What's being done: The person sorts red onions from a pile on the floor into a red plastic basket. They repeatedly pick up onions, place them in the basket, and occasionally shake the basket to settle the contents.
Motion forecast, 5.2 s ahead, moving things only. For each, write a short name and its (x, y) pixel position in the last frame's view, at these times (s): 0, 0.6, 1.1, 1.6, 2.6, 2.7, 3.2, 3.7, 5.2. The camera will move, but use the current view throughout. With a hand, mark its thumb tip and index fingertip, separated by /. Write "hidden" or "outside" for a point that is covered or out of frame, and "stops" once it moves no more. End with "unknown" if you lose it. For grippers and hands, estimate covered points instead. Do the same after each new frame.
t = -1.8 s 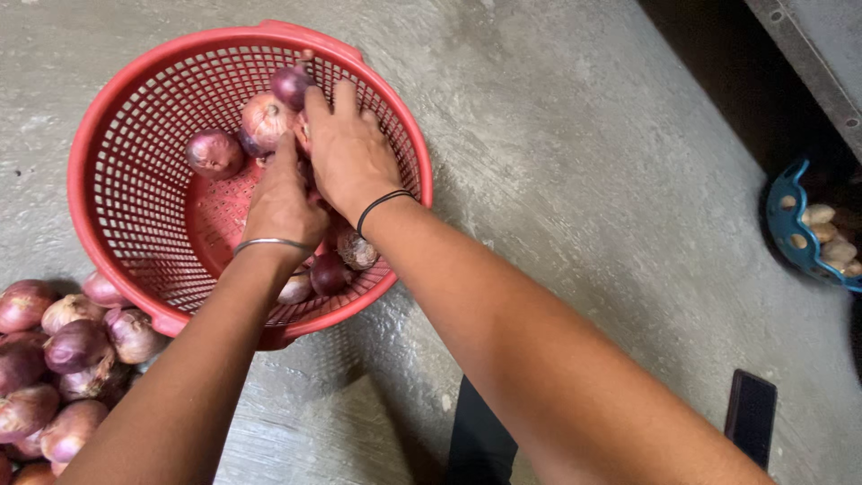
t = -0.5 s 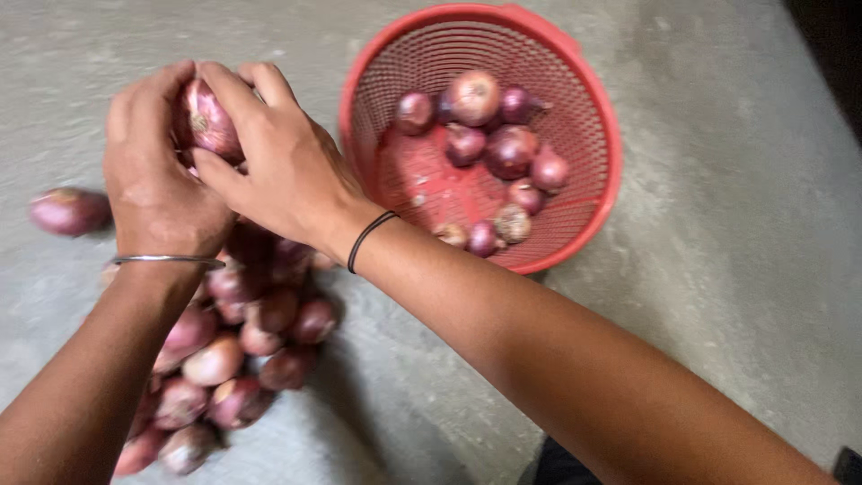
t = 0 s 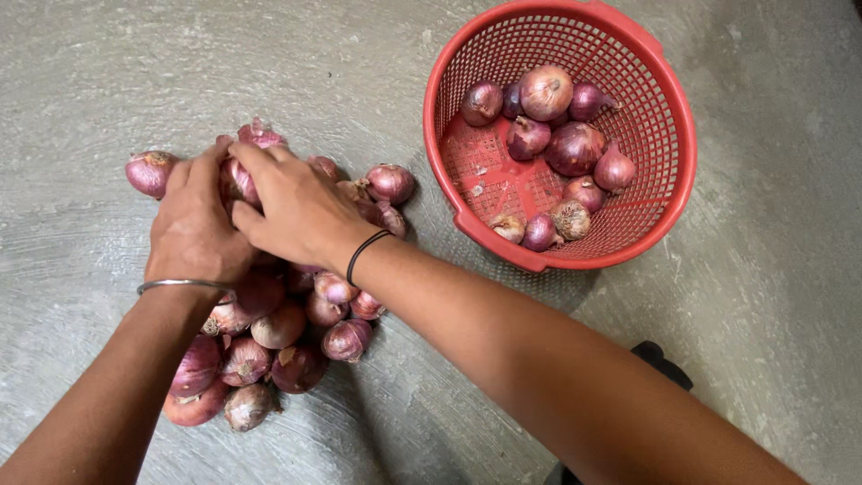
large pink-purple onion: (241, 182) (257, 204) stops
small purple onion: (540, 232) (540, 232) (540, 232) hidden hidden hidden hidden hidden (252, 242)
left hand: (249, 210)/(224, 141) (278, 232)/(247, 167) (285, 200)/(259, 149) (414, 123)/(395, 71) (520, 238)/(492, 194) (521, 241)/(493, 216) (515, 239)/(490, 206) (474, 165)/(480, 128) (252, 270)/(241, 220)
right hand: (238, 207)/(237, 143) (256, 230)/(260, 182) (263, 196)/(262, 150) (421, 111)/(420, 74) (510, 192)/(507, 157) (508, 196)/(503, 175) (511, 194)/(504, 193) (499, 167)/(501, 108) (270, 263)/(245, 192)

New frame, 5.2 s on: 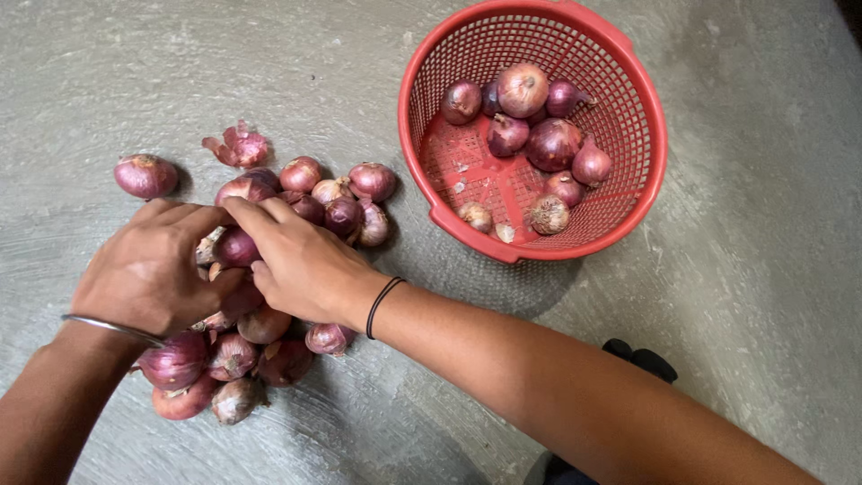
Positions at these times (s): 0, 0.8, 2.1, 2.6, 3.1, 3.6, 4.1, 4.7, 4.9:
small purple onion: (237, 248) (238, 266) stops
pink pointed onion: (590, 164) (590, 164) (590, 164) (590, 164) hidden hidden hidden (368, 168) (309, 180)
left hand: (240, 276)/(228, 225) (249, 290)/(241, 229) (476, 173)/(470, 114) (504, 222)/(489, 156) (499, 234)/(486, 181) (512, 217)/(498, 162) (473, 168)/(474, 111) (335, 185)/(321, 110) (293, 205)/(278, 126)
right hand: (258, 269)/(230, 196) (258, 276)/(237, 206) (488, 174)/(502, 110) (516, 198)/(514, 145) (524, 176)/(539, 159) (529, 180)/(529, 174) (480, 146)/(484, 118) (330, 178)/(326, 127) (292, 199)/(279, 156)

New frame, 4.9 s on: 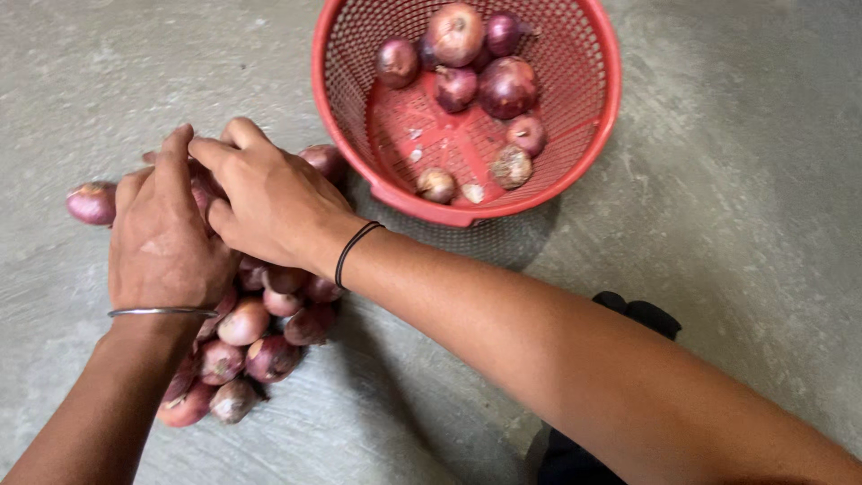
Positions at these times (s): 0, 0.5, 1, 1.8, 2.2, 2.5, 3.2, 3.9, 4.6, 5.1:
pink pointed onion: (202, 186) hidden hidden (204, 219) (101, 162) stops
large dark red onion: (508, 88) (508, 88) (508, 88) (508, 88) (508, 88) (508, 88) (508, 88) (486, 111) (466, 133) (448, 123)
left hand: (226, 211)/(185, 129) (191, 254)/(156, 185) (217, 254)/(180, 190) (230, 226)/(195, 174) (303, 162)/(260, 86) (360, 132)/(329, 63) (441, 184)/(433, 112) (458, 193)/(433, 116) (451, 182)/(431, 116) (434, 173)/(421, 120)
right hand: (219, 206)/(196, 162) (191, 245)/(160, 215) (204, 247)/(184, 229) (227, 215)/(192, 191) (296, 140)/(266, 85) (372, 121)/(354, 58) (462, 153)/(451, 107) (469, 157)/(473, 85) (475, 156)/(466, 104) (451, 167)/(436, 121)

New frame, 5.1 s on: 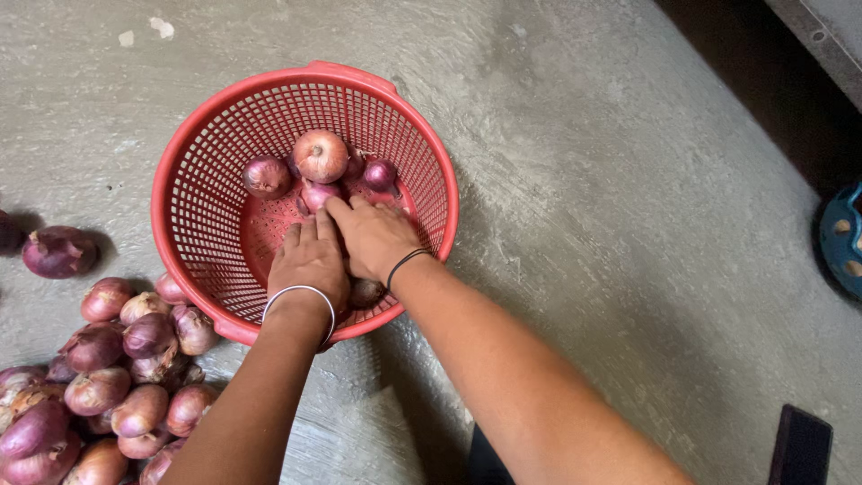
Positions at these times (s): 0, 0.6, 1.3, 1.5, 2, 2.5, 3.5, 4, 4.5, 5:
large dark red onion: (332, 212) (289, 208) (45, 253) outside outside outside outside outside outside outside
left hand: (334, 254)/(316, 204) (282, 240)/(260, 172) (89, 312)/outside (31, 354)/outside outside outside outside outside (40, 370)/(7, 271) (198, 255)/(176, 196)
right hand: (349, 246)/(330, 204) (299, 227)/(270, 161) (86, 299)/(14, 181) (13, 347)/outside outside outside outside outside (53, 369)/outside (217, 273)/(182, 231)

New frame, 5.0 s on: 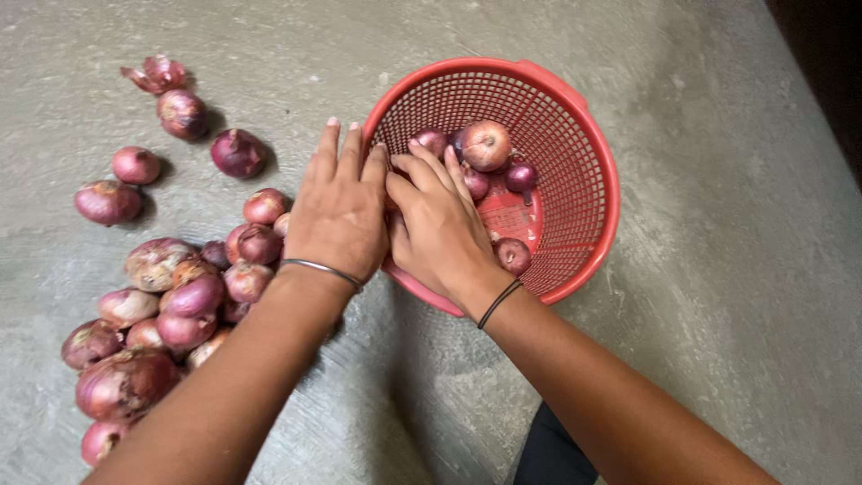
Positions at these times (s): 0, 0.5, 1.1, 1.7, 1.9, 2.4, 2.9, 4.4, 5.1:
small pale onion: hidden hidden hidden hidden hidden (347, 163) (235, 215) hidden hidden
left hand: (376, 194)/(376, 142) (399, 207)/(388, 170) (417, 222)/(412, 193) (416, 227)/(425, 192) (414, 208)/(420, 165) (349, 189)/(345, 125) (230, 242)/(231, 189) (219, 244)/(209, 212) (233, 211)/(214, 193)
right hand: (395, 213)/(381, 170) (410, 250)/(407, 201) (406, 261)/(414, 235) (403, 264)/(402, 232) (427, 223)/(418, 195) (347, 196)/(326, 170) (253, 241)/(203, 215) (252, 262)/(206, 234) (336, 208)/(314, 178)

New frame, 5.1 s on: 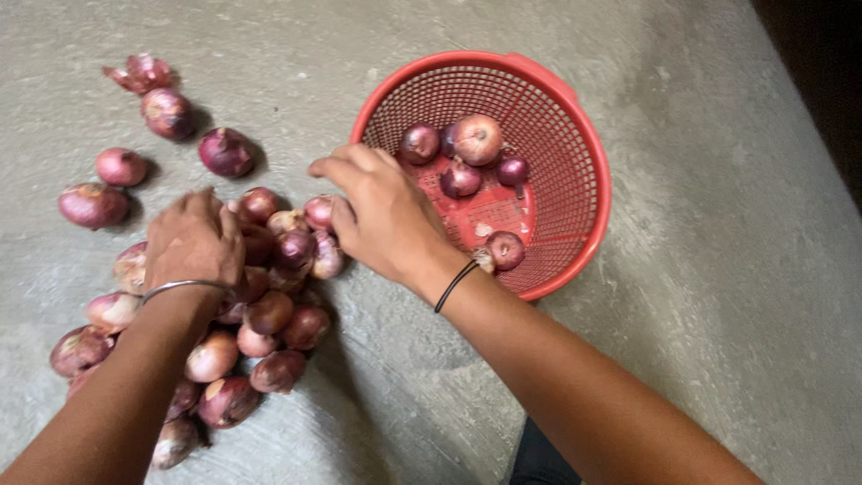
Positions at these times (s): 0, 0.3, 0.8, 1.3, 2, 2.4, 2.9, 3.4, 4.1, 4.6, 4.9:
small reddish-pink onion: (504, 249) (504, 249) hidden hidden hidden (422, 179) (233, 199) (193, 258) (209, 249) (208, 205) (208, 205)
left hand: (232, 207)/(213, 190) (340, 196)/(314, 136) (441, 210)/(434, 167) (463, 261)/(443, 215) (458, 237)/(442, 185) (402, 192)/(407, 126) (253, 232)/(210, 135) (224, 278)/(168, 221) (235, 250)/(197, 210) (341, 197)/(328, 140) (399, 216)/(388, 164)
right hand: (335, 199)/(313, 170) (372, 199)/(352, 162) (469, 217)/(454, 197) (470, 248)/(459, 225) (462, 211)/(459, 207) (411, 193)/(414, 159) (238, 229)/(214, 162) (210, 270)/(185, 241) (223, 249)/(196, 225) (348, 191)/(323, 164) (416, 214)/(402, 196)

